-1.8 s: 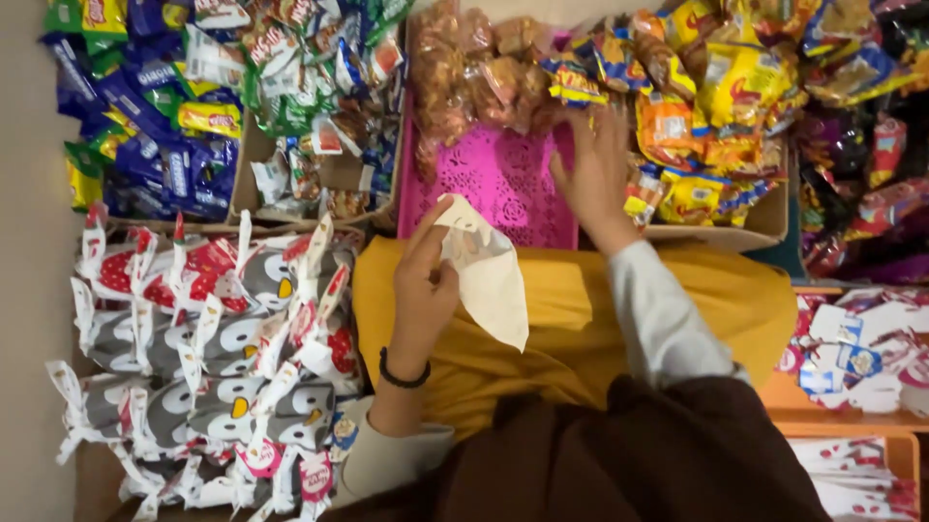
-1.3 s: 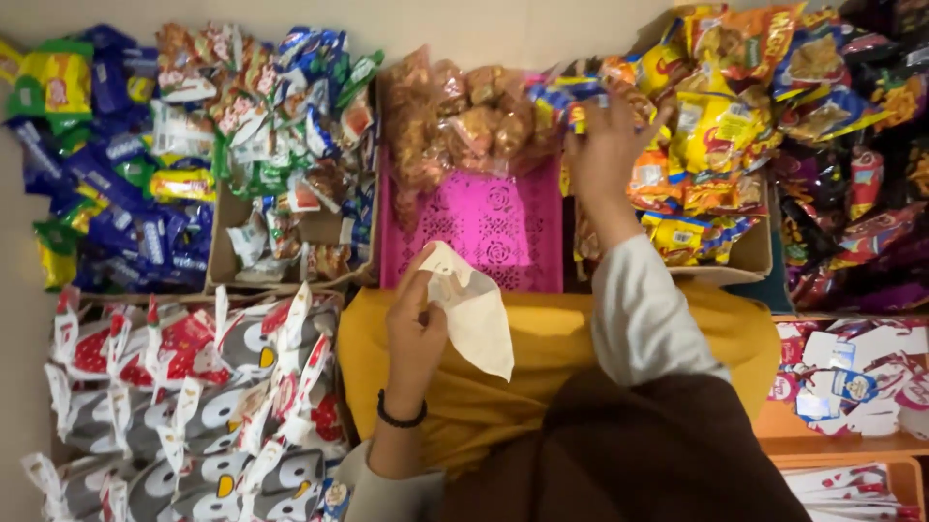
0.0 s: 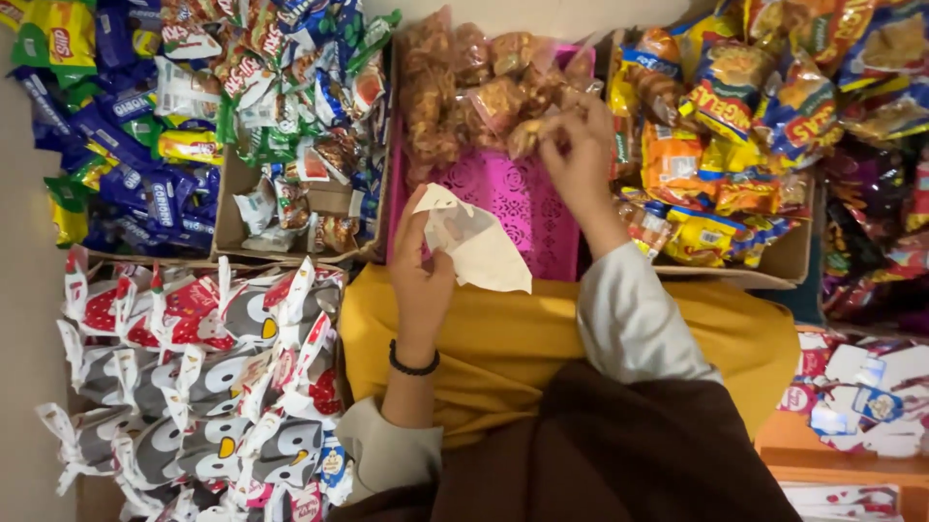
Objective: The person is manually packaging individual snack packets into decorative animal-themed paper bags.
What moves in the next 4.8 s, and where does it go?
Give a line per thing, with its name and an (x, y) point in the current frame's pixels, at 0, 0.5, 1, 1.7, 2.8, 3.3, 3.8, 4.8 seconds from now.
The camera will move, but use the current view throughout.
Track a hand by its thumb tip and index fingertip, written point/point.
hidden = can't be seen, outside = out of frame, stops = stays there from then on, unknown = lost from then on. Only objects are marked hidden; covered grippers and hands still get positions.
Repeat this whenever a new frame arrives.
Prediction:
penguin gift bag with white ears: (470, 241) (525, 285) (602, 356) (610, 361) (531, 347) (509, 254) (498, 225) (481, 270)
clear packet of brown snacks: (537, 130) (589, 241) (598, 312) hidden (536, 321) (517, 240) (511, 219) (498, 251)
left hand: (439, 257)/(439, 205) (505, 294)/(505, 248) (561, 380)/(599, 310) (573, 413)/(623, 383) (383, 224)/(380, 202) (356, 120)/(343, 99) (384, 120)/(350, 95) (298, 190)/(245, 186)
right hand: (548, 136)/(552, 134) (638, 275)/(604, 235) (597, 347)/(626, 290) (603, 395)/(576, 370) (595, 300)/(577, 335) (566, 221)/(556, 252) (556, 192)/(543, 217) (543, 240)/(533, 269)

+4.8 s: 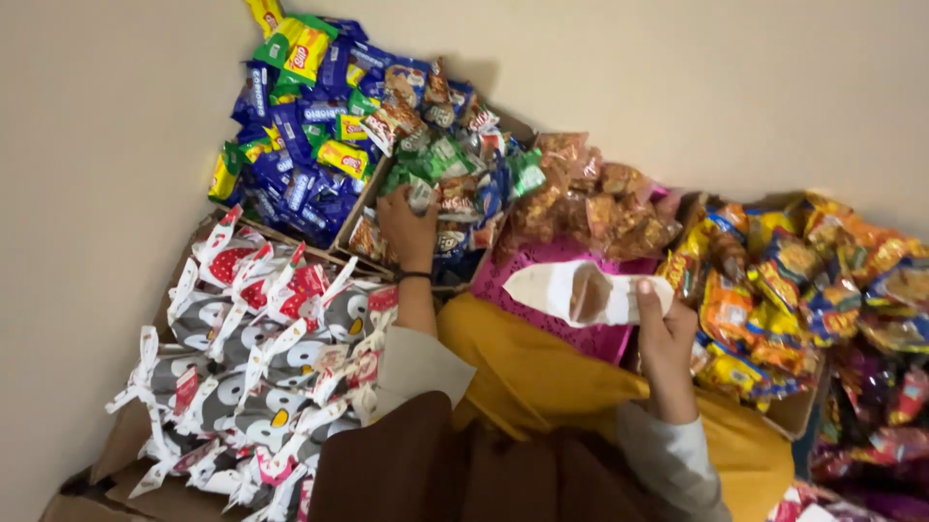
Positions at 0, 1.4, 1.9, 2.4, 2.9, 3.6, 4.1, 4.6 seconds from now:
penguin gift bag with white ears: (585, 293) (554, 331) (527, 321) (480, 314) (488, 287) (577, 399) (731, 493) outside
peanut snack packet: (389, 229) (535, 352) (497, 329) (475, 311) (486, 284) (574, 393) outside outside
small dark blue snack packet: hidden hidden hidden (329, 191) (331, 192) (519, 385) (713, 500) hidden
left hand: (436, 205)/(403, 187) (529, 343)/(531, 344) (479, 351)/(502, 336) (351, 195)/(341, 191) (351, 202)/(340, 196) (525, 399)/(522, 374) (696, 506)/(720, 489) (743, 498)/(782, 504)
right hand: (645, 282)/(629, 303) (565, 320)/(577, 372) (539, 297)/(540, 333) (523, 268)/(518, 295) (540, 247)/(530, 274) (647, 345)/(633, 381) (771, 461)/(753, 508) (839, 498)/outside

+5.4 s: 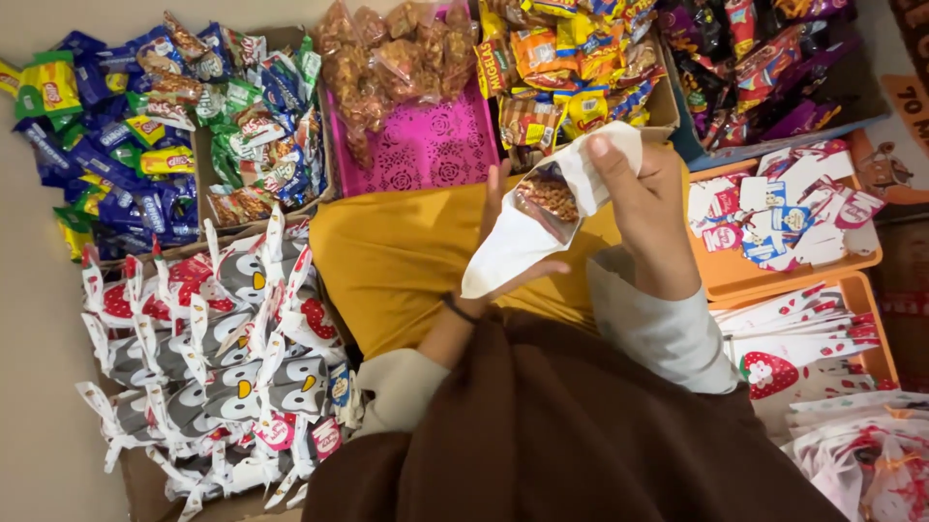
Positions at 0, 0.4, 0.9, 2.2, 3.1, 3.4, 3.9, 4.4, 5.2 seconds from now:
penguin gift bag with white ears: (546, 207) (533, 207) (541, 199) (613, 202) (674, 233) (671, 232) (677, 215) (679, 212) (674, 228)
peanut snack packet: (547, 199) (537, 197) (541, 188) hidden (680, 241) (680, 240) (693, 214) (692, 212) (692, 232)
small dark blue snack packet: hidden (562, 180) (566, 165) (640, 185) (694, 232) (694, 233) (704, 201) (708, 200) (703, 212)
paper gift tag with red loop: hidden hidden hidden hidden hidden hidden (737, 215) (791, 214) (800, 203)
left hand: (559, 260)/(490, 167) (555, 231)/(515, 166) (564, 234)/(531, 152) (609, 226)/(598, 188) (676, 210)/(664, 192) (657, 210)/(656, 207) (650, 197)/(651, 189) (652, 196)/(655, 190) (660, 230)/(654, 218)
right hand: (599, 137)/(581, 180) (615, 157)/(611, 150) (551, 241)/(564, 176) (632, 206)/(650, 170) (755, 227)/(763, 225) (741, 218)/(743, 225) (738, 211)/(740, 220) (813, 229)/(815, 225) (857, 230)/(852, 236)

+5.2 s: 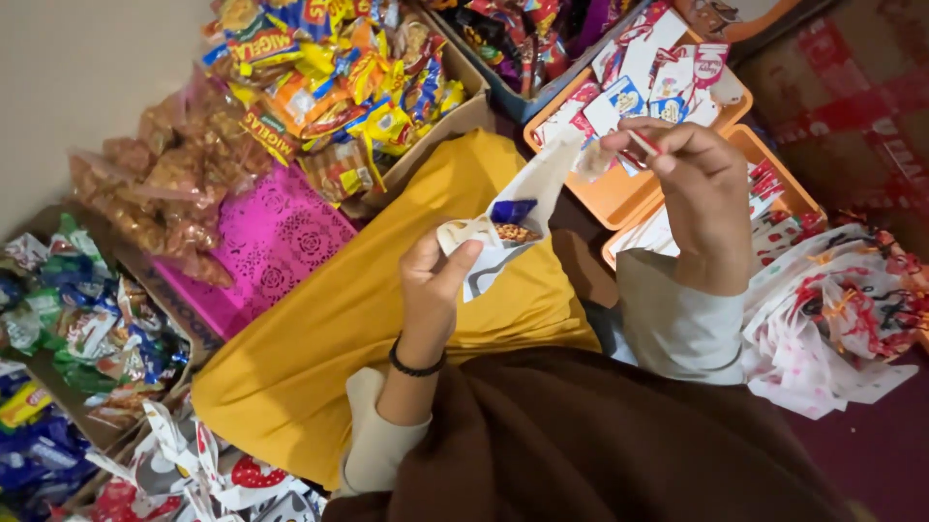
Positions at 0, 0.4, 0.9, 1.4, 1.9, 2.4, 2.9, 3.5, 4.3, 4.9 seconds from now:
penguin gift bag with white ears: (496, 236) (499, 254) (508, 256) (506, 252) (535, 233) (495, 233) (495, 233) (491, 239) (494, 232) (518, 235)
peanut snack packet: (514, 232) (514, 259) (513, 260) (512, 260) (515, 256) (517, 252) (509, 244) (498, 234) (499, 232) (525, 244)
small dark blue snack packet: (511, 212) (508, 235) (511, 237) (526, 244) (526, 239) (527, 234) (527, 230) (521, 226) (513, 220) (531, 229)
paper gift tag with red loop: (595, 152) (560, 138) (554, 147) (525, 209) (503, 193) (520, 199) (526, 193) (518, 189) (508, 185) hidden
left hand: (485, 246)/(475, 235) (488, 263)/(483, 257) (498, 264)/(493, 258) (476, 239)/(473, 227) (539, 240)/(548, 197) (525, 262)/(457, 171) (464, 224)/(470, 222) (449, 213)/(461, 203) (459, 209)/(426, 176) (508, 242)/(471, 207)
right hand: (653, 158)/(655, 162) (612, 180)/(629, 175) (581, 203)/(589, 204) (578, 207)/(583, 189) (562, 217)/(570, 201) (576, 210)/(587, 196) (542, 206)/(516, 167) (552, 234)/(571, 228) (546, 199)/(551, 190) (553, 187)/(563, 183)

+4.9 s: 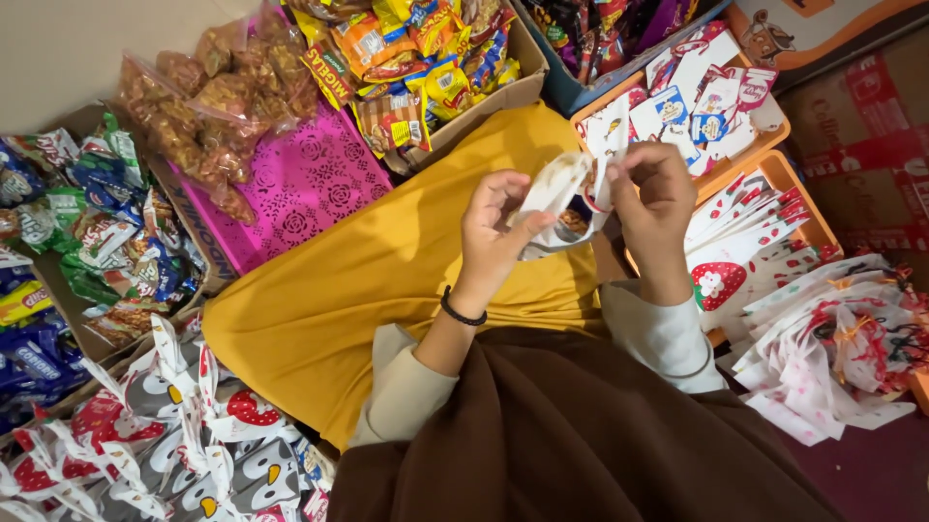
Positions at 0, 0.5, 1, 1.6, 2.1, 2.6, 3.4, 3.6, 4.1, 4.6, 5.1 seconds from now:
penguin gift bag with white ears: (566, 210) (573, 211) (573, 204) (577, 188) (569, 198) (569, 208) (541, 216) (532, 184) (537, 194) (429, 223) (324, 326)
paper gift tag with red loop: hidden hidden hidden hidden hidden hidden (551, 145) hidden hidden hidden (363, 272)
left hand: (557, 215)/(524, 175) (567, 217)/(554, 181) (575, 212)/(564, 180) (567, 190)/(549, 169) (551, 204)/(548, 193) (568, 224)/(557, 186) (529, 179)/(538, 164) (493, 166)/(504, 157) (457, 172)/(471, 167) (471, 239)/(371, 185) (366, 339)/(296, 279)
right hand: (609, 167)/(621, 164) (584, 212)/(580, 160) (595, 171)/(597, 188) (616, 160)/(604, 176) (608, 228)/(578, 133) (588, 174)/(593, 144) (566, 184)/(546, 175) (609, 169)/(589, 159) (655, 172)/(631, 166) (499, 242)/(483, 216) (372, 281)/(333, 243)

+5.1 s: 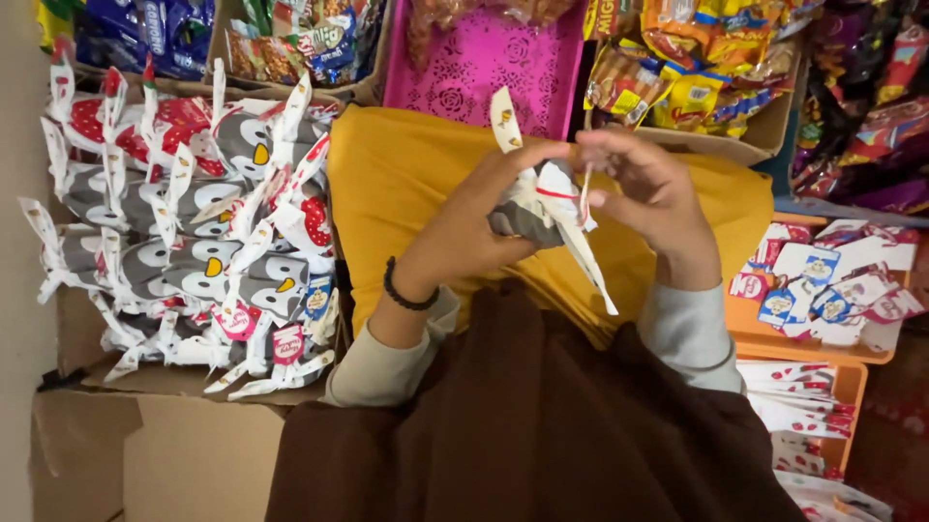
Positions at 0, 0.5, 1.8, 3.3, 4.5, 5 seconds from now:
penguin gift bag with white ears: (537, 206) (532, 172) (240, 270) hidden hidden hidden
flat white strawberry gift bag: (791, 413) (791, 413) (791, 413) (791, 413) (814, 385) outside
left hand: (552, 246)/(566, 149) (552, 219)/(546, 117) (264, 261)/(210, 270) (420, 107)/(405, 104) (419, 100)/(405, 98) (427, 106)/(431, 91)
right hand: (585, 202)/(584, 144) (587, 199)/(582, 180) (664, 158)/(659, 146) (783, 370)/(799, 375) (749, 368)/(762, 385) (859, 345)/(872, 335)

